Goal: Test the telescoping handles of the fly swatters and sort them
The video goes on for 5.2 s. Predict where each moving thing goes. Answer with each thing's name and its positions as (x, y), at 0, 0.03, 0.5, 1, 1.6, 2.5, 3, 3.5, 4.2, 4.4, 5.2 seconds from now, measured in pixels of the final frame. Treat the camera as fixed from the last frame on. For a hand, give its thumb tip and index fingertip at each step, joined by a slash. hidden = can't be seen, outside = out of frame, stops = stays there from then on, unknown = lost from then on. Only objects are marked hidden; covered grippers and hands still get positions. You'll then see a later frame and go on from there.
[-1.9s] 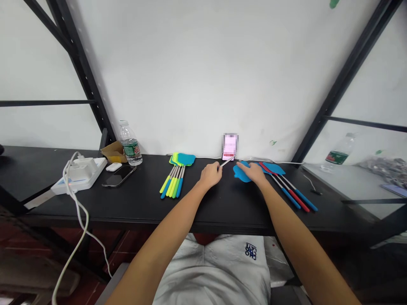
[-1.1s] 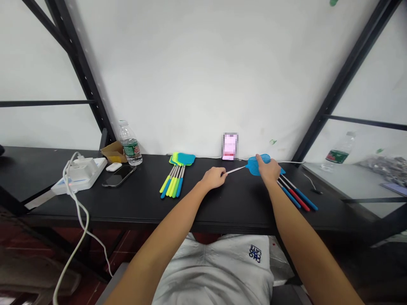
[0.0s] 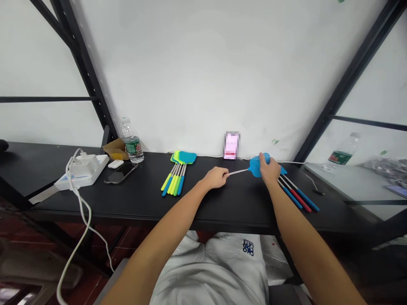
blue telescoping fly swatter: (243, 170) (243, 170) (242, 172) (241, 170) (236, 156) (240, 163) (251, 158) (242, 162) stops
left hand: (228, 175)/(227, 180) (228, 175)/(227, 180) (227, 176)/(226, 179) (226, 175)/(225, 179) (225, 167)/(226, 172) (230, 171)/(229, 176) (219, 166)/(218, 170) (228, 171)/(227, 175) stops
right hand: (261, 153)/(264, 163) (261, 153)/(263, 163) (254, 158)/(261, 166) (256, 155)/(259, 163) (261, 152)/(257, 160) (243, 155)/(249, 165) (267, 155)/(269, 162) (249, 154)/(240, 158) (248, 153)/(240, 159) (247, 154)/(240, 161) (245, 154)/(238, 162)

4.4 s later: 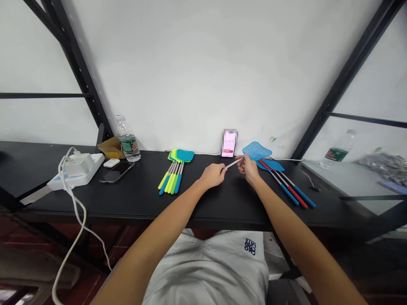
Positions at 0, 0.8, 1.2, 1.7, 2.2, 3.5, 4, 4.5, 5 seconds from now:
blue telescoping fly swatter: (238, 160) (237, 161) (236, 159) (236, 161) (243, 162) (246, 162) (236, 161) (236, 161) (231, 156)
left hand: (226, 170)/(225, 173) (226, 169)/(226, 175) (227, 168)/(227, 173) (226, 169)/(226, 174) (222, 170)/(221, 173) (216, 169)/(217, 172) (220, 168)/(220, 171) (220, 169)/(221, 173) (220, 165)/(219, 170)
right hand: (244, 151)/(238, 158) (243, 152)/(236, 160) (242, 151)/(242, 161) (237, 155)/(246, 163) (248, 156)/(257, 161) (260, 155)/(263, 161) (239, 155)/(245, 163) (238, 156)/(244, 165) (248, 153)/(248, 161)

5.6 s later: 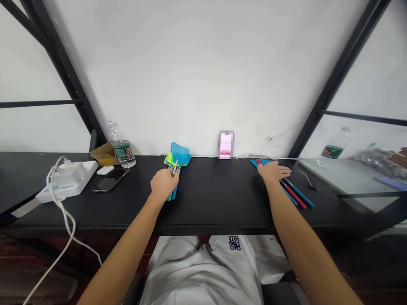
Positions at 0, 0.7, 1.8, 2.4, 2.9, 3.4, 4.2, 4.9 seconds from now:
blue telescoping fly swatter: (287, 181) (286, 178) (241, 150) (224, 153) (222, 156) (219, 161) (216, 167) (217, 167)
left hand: (175, 174)/(174, 180) (171, 174)/(168, 178) (177, 164)/(171, 176) (220, 191)/(221, 181) (223, 167)/(224, 165) (223, 167)/(221, 170) (222, 169)/(219, 175) (221, 170)/(220, 173)
right hand: (261, 165)/(276, 165) (273, 171)/(280, 169) (232, 158)/(227, 153) (231, 158)/(224, 156) (229, 157)/(226, 166) (225, 158)/(231, 167) (224, 159)/(229, 170) (224, 160)/(229, 170)

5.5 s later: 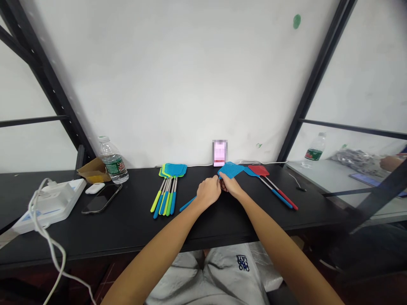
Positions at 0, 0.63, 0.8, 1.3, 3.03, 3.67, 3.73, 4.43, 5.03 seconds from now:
left hand: (217, 181)/(217, 184) (217, 181)/(217, 185) (218, 181)/(217, 185) (219, 181)/(217, 185) (221, 179)/(217, 187) (222, 176)/(219, 184) stops
right hand: (220, 172)/(222, 182) (219, 172)/(222, 182) (219, 172)/(222, 182) (219, 172)/(222, 183) (220, 169)/(228, 178) (223, 167)/(229, 176) (224, 167)/(230, 176) (226, 165)/(230, 177) (229, 164)/(230, 176)

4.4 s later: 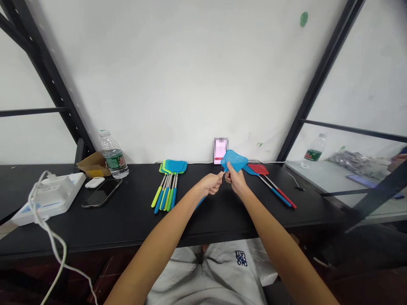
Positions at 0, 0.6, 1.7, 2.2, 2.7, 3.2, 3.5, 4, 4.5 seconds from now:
blue telescoping fly swatter: (221, 175) (221, 178) (222, 178) (224, 180) (228, 187) (229, 187) (223, 182) (223, 181) (229, 188)
left hand: (225, 169)/(218, 182) (223, 170)/(219, 182) (225, 170)/(219, 183) (227, 172)/(220, 185) (235, 182)/(223, 193) (236, 183)/(222, 193) (229, 180)/(219, 190) (230, 177)/(220, 187) (236, 184)/(223, 193)
right hand: (227, 162)/(231, 174) (230, 161)/(231, 173) (234, 160)/(234, 167) (243, 157)/(238, 162) unknown

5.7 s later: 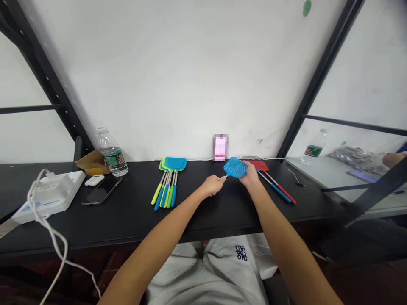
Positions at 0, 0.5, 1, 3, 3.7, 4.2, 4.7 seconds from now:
blue telescoping fly swatter: (223, 178) (228, 180) (230, 185) (231, 186) (225, 178) (226, 179) (232, 185)
left hand: (229, 176)/(220, 187) (234, 177)/(221, 187) (239, 182)/(223, 191) (239, 183)/(223, 191) (230, 177)/(220, 188) (232, 176)/(222, 186) (239, 183)/(223, 191)
right hand: (243, 160)/(242, 159) (253, 163)/(250, 164) (252, 163)/(249, 164) (255, 160)/(250, 164) (247, 157)/(241, 157) unknown

